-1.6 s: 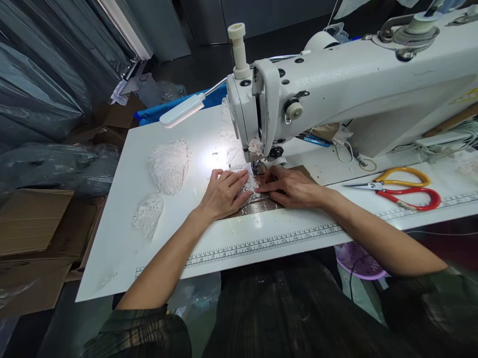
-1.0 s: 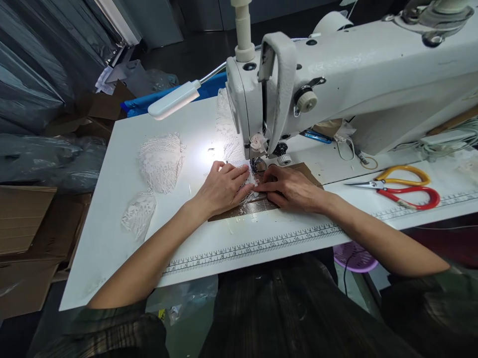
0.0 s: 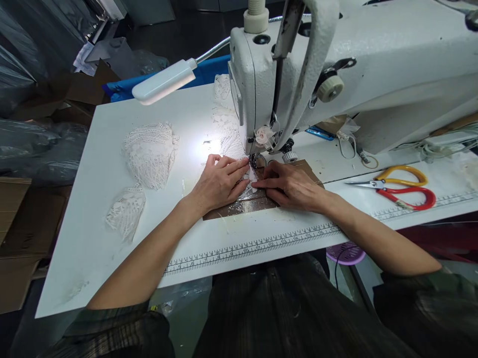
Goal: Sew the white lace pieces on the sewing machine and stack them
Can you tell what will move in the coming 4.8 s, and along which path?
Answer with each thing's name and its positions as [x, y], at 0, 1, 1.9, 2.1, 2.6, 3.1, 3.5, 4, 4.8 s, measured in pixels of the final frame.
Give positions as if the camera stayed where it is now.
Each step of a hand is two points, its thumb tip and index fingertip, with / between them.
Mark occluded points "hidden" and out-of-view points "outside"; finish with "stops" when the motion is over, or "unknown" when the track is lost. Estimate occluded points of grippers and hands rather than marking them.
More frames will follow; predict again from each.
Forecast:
white lace piece: [243, 176] [242, 170] [238, 160] [237, 157] [234, 153] [235, 156] [233, 152] [236, 156] [235, 155]
left hand: [247, 181]/[253, 171] [248, 180]/[253, 170] [248, 179]/[253, 174] [248, 177]/[252, 170] [250, 172]/[252, 166] [250, 179]/[251, 179] [249, 170]/[250, 171] [249, 177]/[252, 178] [251, 178]/[253, 179]
right hand: [267, 189]/[251, 189] [266, 190]/[251, 188] [265, 187]/[249, 183] [264, 185]/[250, 179] [268, 178]/[255, 172] [271, 173]/[263, 171] [263, 183]/[251, 176] [264, 188]/[251, 182] [271, 175]/[256, 171]

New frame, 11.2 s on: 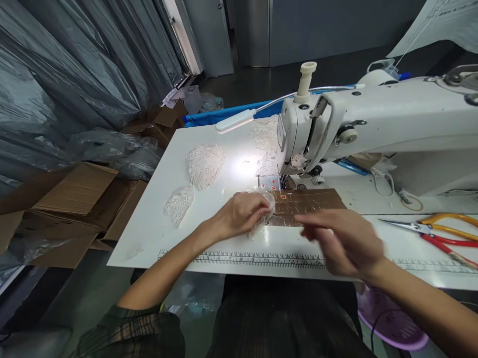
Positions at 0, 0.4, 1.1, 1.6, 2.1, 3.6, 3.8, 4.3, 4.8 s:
white lace piece: [258, 214] [270, 228] [260, 216] [270, 216] [258, 202] [262, 201] [263, 201] [271, 196] [272, 194]
left hand: [269, 210]/[268, 212] [268, 206]/[268, 201] [275, 204]/[278, 203] [280, 205]/[279, 202] [277, 185]/[275, 184] [280, 215]/[279, 216] [283, 214]/[281, 213] [277, 210]/[281, 194] [274, 207]/[273, 208]
right hand: [307, 234]/[287, 212] [280, 232]/[262, 210] [299, 194]/[289, 188] [280, 210]/[280, 215] [275, 204]/[277, 198] [289, 205]/[278, 196] [288, 204]/[279, 195] [302, 190]/[292, 187] [299, 197]/[288, 194]

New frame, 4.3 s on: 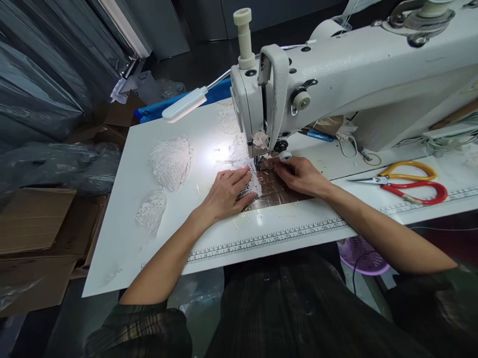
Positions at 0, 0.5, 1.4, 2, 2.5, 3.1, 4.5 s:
white lace piece: [246, 182] [247, 180] [246, 178] [245, 180] [248, 177] [247, 176] [245, 169]
left hand: [254, 194]/[255, 178] [251, 192]/[251, 194] [250, 192]/[252, 195] [253, 191]/[255, 179] [251, 182]/[256, 173] stops
right hand: [275, 170]/[265, 168] [273, 177]/[262, 176] [272, 192]/[256, 191] [270, 194]/[256, 194] [269, 190]/[254, 187] stops

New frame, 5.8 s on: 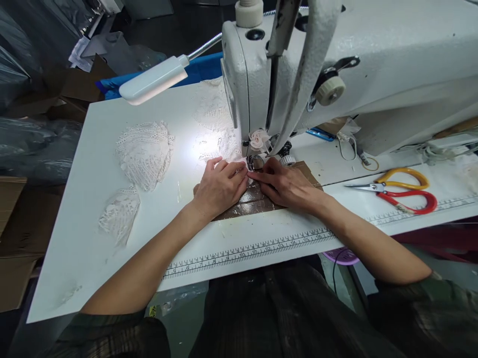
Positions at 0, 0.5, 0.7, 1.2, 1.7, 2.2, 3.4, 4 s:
blue thread snips: [320, 133] [320, 133] [320, 133] [320, 133] [320, 133] [320, 133] [310, 129] [310, 166]
left hand: [245, 179]/[250, 174] [245, 179]/[247, 175] [245, 182]/[246, 182] [245, 177]/[246, 179] [247, 180]/[248, 181] [246, 180]/[249, 182] [245, 182]/[251, 186] [250, 178]/[243, 163]
right hand: [262, 183]/[248, 176] [268, 179]/[256, 169] [269, 178]/[261, 170] [262, 189]/[248, 182] [264, 190]/[250, 188] [267, 180]/[253, 175] [315, 150]/[304, 140] [307, 170]/[307, 173]

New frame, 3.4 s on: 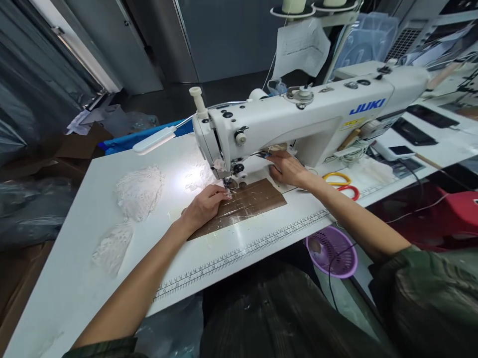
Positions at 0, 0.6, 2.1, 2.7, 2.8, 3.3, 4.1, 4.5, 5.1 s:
blue thread snips: [266, 156] [270, 181] [237, 188] [280, 162] stops
left hand: [223, 198]/[229, 202] [228, 196]/[221, 186] [226, 193]/[221, 185] [225, 202]/[227, 200] [225, 200]/[227, 200] [226, 198]/[228, 200] [225, 205]/[229, 202] [226, 205]/[230, 197] [227, 205]/[227, 190]
right hand: [272, 169]/[265, 164] [267, 183]/[271, 186] [234, 193]/[240, 192] [253, 188]/[249, 188] [245, 191]/[242, 195] [241, 195]/[230, 194] [239, 200]/[229, 198] [238, 199]/[229, 197] [241, 181]/[243, 179]

